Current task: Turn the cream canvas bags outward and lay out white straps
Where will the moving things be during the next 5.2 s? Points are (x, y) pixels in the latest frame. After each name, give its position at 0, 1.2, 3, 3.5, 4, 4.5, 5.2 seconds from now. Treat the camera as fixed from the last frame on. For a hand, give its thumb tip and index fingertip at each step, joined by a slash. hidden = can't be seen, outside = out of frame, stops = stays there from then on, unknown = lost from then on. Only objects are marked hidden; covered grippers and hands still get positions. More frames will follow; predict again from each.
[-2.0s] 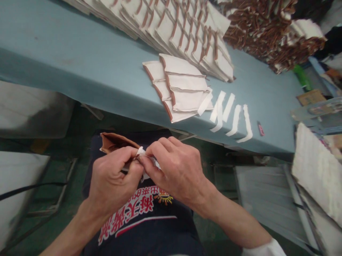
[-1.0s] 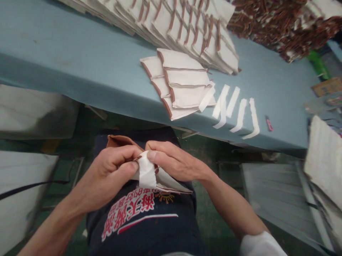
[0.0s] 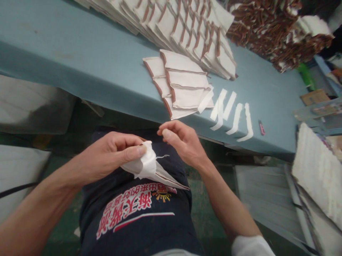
cream canvas bag with brown lining and white strap: (150, 168) (145, 152) (150, 167) (149, 168) (149, 170) stops
left hand: (148, 151)/(145, 162) (145, 141)/(145, 151) (144, 161)/(141, 172) unknown
right hand: (160, 136)/(159, 136) (159, 162)/(170, 173) (139, 170)/(165, 160) (140, 159)/(155, 159) (141, 181)/(162, 163) (140, 174)/(159, 163) (146, 164)/(154, 163)

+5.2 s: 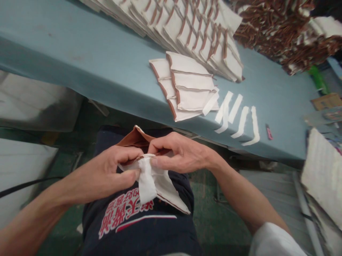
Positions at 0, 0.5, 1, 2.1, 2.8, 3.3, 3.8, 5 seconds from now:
cream canvas bag with brown lining and white strap: (153, 174) (153, 175) (153, 175) (155, 170) (151, 173) (152, 168) (161, 190) (163, 191)
left hand: (141, 175)/(136, 181) (143, 172)/(137, 178) (144, 166)/(135, 174) (134, 170)/(152, 163) (148, 171)/(143, 183) (148, 178)/(132, 197) (144, 173)/(124, 186) (170, 228)/outside
right hand: (150, 166)/(157, 165) (144, 170)/(154, 166) (145, 164)/(158, 162) (144, 154)/(157, 167) (151, 171)/(158, 176) (155, 184)/(167, 190) (142, 182)/(156, 176) (162, 172)/(158, 174)

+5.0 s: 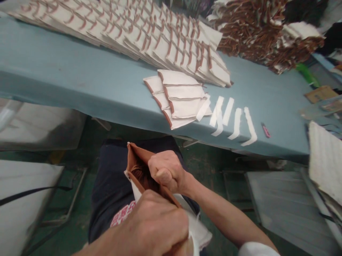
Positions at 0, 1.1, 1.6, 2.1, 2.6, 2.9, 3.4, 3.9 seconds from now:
cream canvas bag with brown lining and white strap: (160, 196) (170, 172) (160, 165) (154, 176) (148, 175) (138, 176) (145, 175) (151, 170)
left hand: (169, 230)/(163, 255) (142, 167)/(136, 180) (146, 159)/(140, 172) (139, 166)/(137, 177) (132, 161)/(132, 172) (129, 167)/(125, 186) (142, 180)/(135, 195) (131, 161)/(134, 173)
right hand: (157, 177)/(158, 180) (174, 132)/(183, 145) (156, 133)/(161, 140) (140, 170)/(148, 162) (143, 159)/(144, 161) (140, 164)/(144, 167) (134, 181)/(150, 177) (137, 166)/(139, 157)

